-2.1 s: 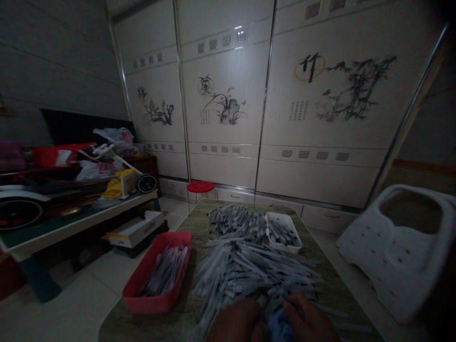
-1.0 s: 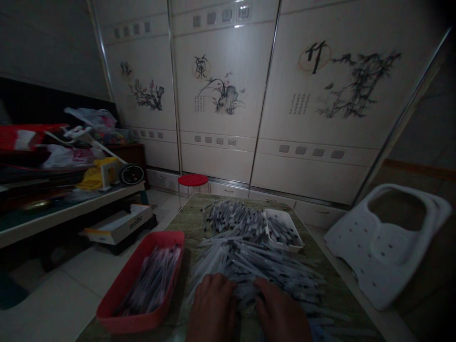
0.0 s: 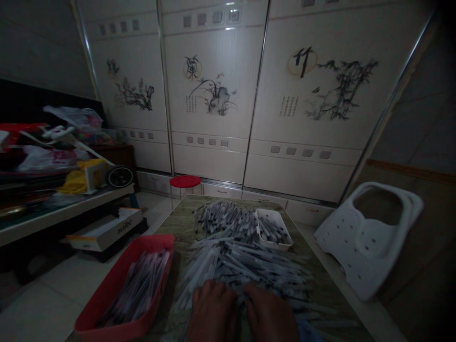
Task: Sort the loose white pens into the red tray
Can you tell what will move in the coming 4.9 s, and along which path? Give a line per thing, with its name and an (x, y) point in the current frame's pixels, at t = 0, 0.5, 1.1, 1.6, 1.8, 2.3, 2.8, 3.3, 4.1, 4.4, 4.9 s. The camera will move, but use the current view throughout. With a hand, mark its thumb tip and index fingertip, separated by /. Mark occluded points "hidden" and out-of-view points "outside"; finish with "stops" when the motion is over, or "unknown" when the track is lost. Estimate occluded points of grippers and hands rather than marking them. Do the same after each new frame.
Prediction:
translucent white pen barrel: hidden hidden (220, 263) (214, 262) (214, 261) (214, 262) (214, 264) (213, 265) (219, 268) (236, 282) (250, 296)
thin pen ink refill: hidden hidden hidden hidden hidden hidden hidden hidden (260, 276) (296, 271) (300, 272)
left hand: (232, 309)/(237, 310) (228, 302)/(236, 300) (211, 279)/(213, 281) (204, 277)/(204, 276) (204, 277)/(204, 276) (205, 279)/(205, 279) (204, 279)/(206, 279) (203, 279)/(204, 279) (207, 283)/(208, 284) (220, 295)/(221, 298) (232, 305)/(232, 310)
right hand: (255, 303)/(244, 300) (254, 298)/(244, 287) (260, 303)/(251, 304) (247, 312)/(234, 306) (253, 307)/(243, 307) (245, 318)/(232, 307) (241, 305)/(231, 309) (239, 308)/(233, 313) (262, 272)/(263, 271) (305, 261)/(320, 248) (315, 264)/(328, 253)

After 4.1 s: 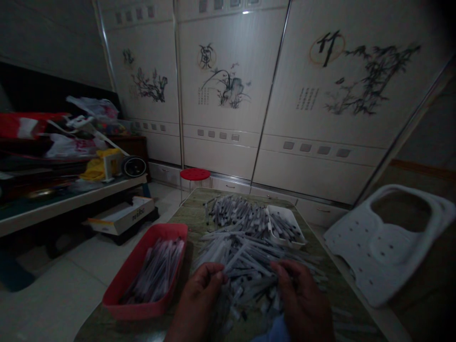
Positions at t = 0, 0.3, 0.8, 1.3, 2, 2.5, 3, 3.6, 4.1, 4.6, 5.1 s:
translucent white pen barrel: (234, 259) (251, 275) (266, 289) (266, 288) (260, 297) (233, 269) (236, 272) (257, 287) (265, 295) (270, 298) (270, 301)
thin pen ink refill: (276, 271) (316, 269) (321, 271) (301, 273) hidden hidden hidden hidden hidden hidden hidden
small pen tip: hidden hidden hidden hidden hidden hidden (249, 301) (259, 301) hidden hidden hidden
left hand: (223, 272)/(223, 274) (236, 286)/(235, 288) (248, 297)/(246, 301) (250, 296)/(248, 299) (258, 308)/(262, 310) (231, 279)/(233, 276) (234, 284)/(238, 285) (255, 305)/(259, 297) (266, 313)/(269, 308) (267, 312)/(270, 315) (269, 315)/(270, 316)
right hand: (279, 268)/(279, 266) (329, 260)/(343, 249) (341, 265)/(353, 255) (321, 260)/(320, 254) (269, 284)/(262, 264) (255, 323)/(247, 318) (254, 305)/(252, 309) (268, 301)/(263, 300) (281, 293)/(274, 290) (286, 298)/(276, 294) (287, 301)/(276, 300)

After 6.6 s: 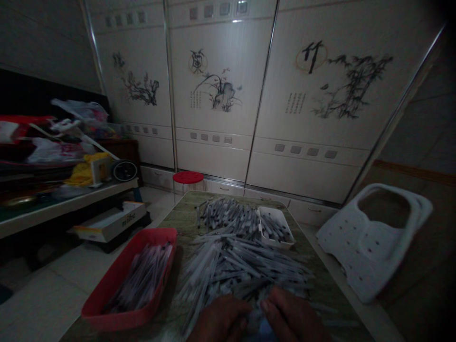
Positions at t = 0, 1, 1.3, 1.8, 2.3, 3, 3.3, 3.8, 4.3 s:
left hand: (242, 323)/(252, 317) (243, 318)/(250, 316) (243, 318)/(251, 316) (241, 318)/(250, 313) (239, 316)/(247, 313) (248, 317)/(254, 325) (253, 318)/(257, 325) stops
right hand: (263, 304)/(271, 323) (265, 302)/(266, 320) (263, 297)/(272, 323) (263, 298)/(269, 320) (263, 303)/(258, 309) (269, 293)/(256, 293) (266, 295)/(259, 312) (260, 312)/(253, 306) (270, 306)/(259, 295)

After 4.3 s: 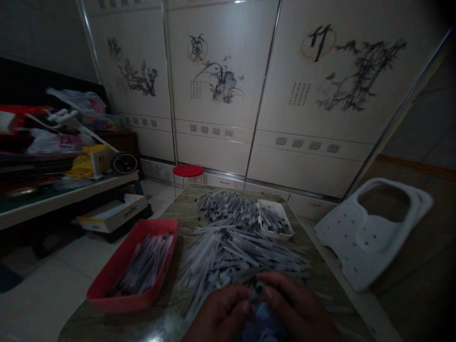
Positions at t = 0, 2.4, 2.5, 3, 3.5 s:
right hand: (267, 292)/(257, 282) (266, 293)/(267, 312) (265, 293)/(271, 317) (273, 288)/(261, 280) (266, 291)/(254, 281)

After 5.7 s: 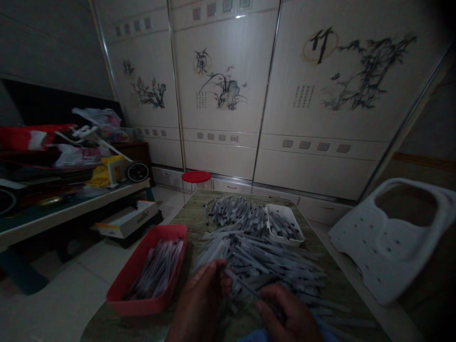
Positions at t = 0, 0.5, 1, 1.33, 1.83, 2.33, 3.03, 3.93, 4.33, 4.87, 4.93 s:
translucent white pen barrel: (242, 283) (243, 284) (242, 287) (241, 285) (225, 269) (213, 262) (214, 264) (226, 273) (230, 277) stops
translucent pen cap: hidden hidden hidden hidden hidden hidden (235, 306) (263, 285) (259, 289) stops
left hand: (217, 264)/(224, 265) (223, 265)/(230, 270) (222, 268)/(228, 273) (223, 265)/(230, 263) (220, 264)/(217, 265) (207, 258)/(204, 260) (207, 259)/(205, 261) (220, 264)/(219, 269) (224, 267)/(223, 274) stops

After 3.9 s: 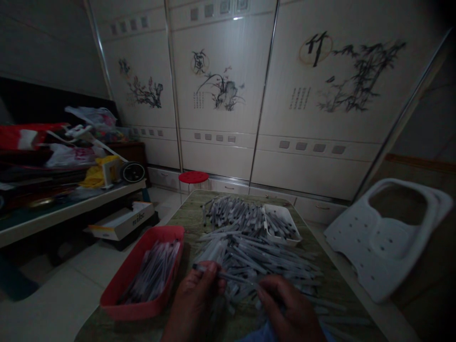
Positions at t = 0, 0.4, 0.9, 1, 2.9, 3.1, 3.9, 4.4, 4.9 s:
translucent white pen barrel: (224, 275) (227, 278) (229, 279) (228, 279) hidden hidden (152, 268) stops
left hand: (217, 265)/(216, 270) (222, 268)/(221, 275) (223, 269)/(223, 276) (224, 269)/(223, 276) (164, 274)/(167, 286) (168, 267)/(171, 264) (227, 294)/(238, 290) (233, 287)/(242, 277) (241, 289)/(246, 279)
right hand: (261, 290)/(258, 293) (260, 294)/(255, 290) (262, 294)/(254, 294) (263, 295)/(255, 294) (269, 288)/(263, 279) (272, 284)/(266, 277) (301, 287)/(292, 281) (284, 280)/(276, 272) (270, 277)/(264, 274)

